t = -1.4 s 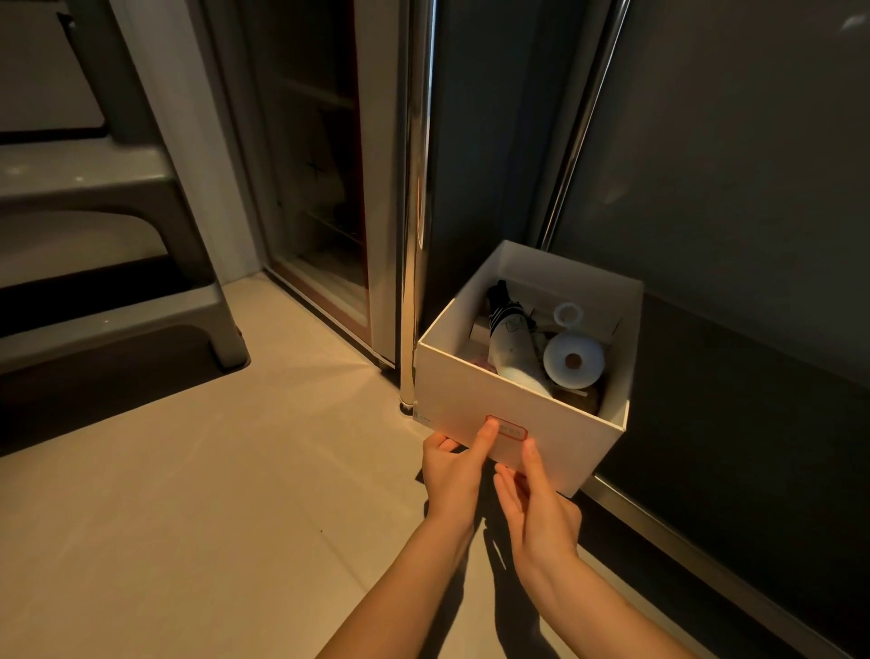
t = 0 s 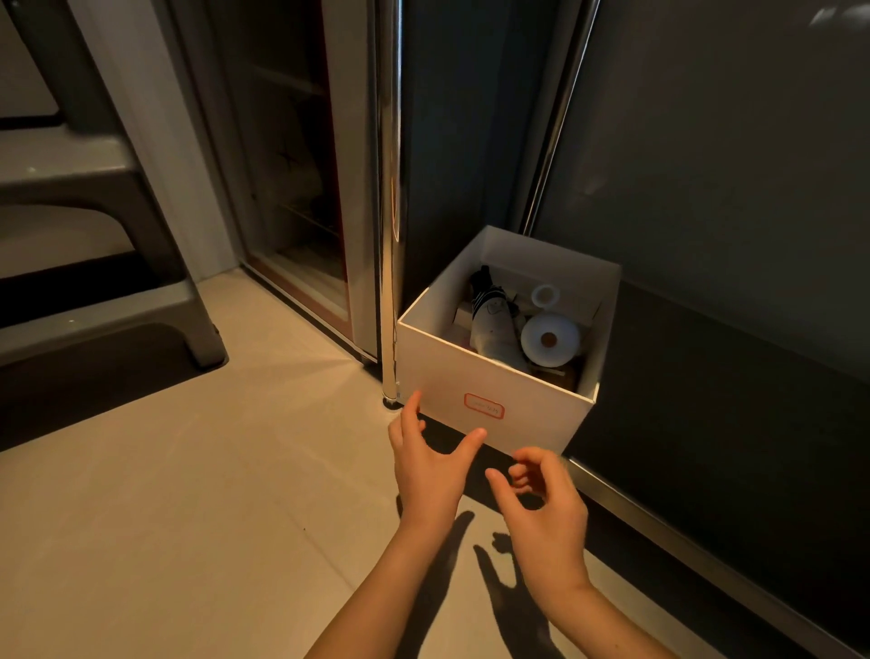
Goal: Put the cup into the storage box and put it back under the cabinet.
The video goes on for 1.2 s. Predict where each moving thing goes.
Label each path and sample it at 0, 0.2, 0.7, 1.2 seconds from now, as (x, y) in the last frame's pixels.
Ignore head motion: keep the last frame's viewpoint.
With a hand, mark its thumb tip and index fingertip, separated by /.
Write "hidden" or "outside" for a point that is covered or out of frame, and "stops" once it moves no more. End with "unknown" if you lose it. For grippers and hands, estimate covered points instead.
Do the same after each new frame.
white storage box with red label: (507, 344) (507, 344) (508, 332) (510, 318)
left hand: (482, 428)/(421, 387) (484, 432)/(434, 371) (481, 420)/(433, 353) (460, 413)/(436, 333)
right hand: (488, 477)/(506, 455) (496, 468)/(529, 413) (504, 446)/(528, 395) (512, 431)/(521, 373)

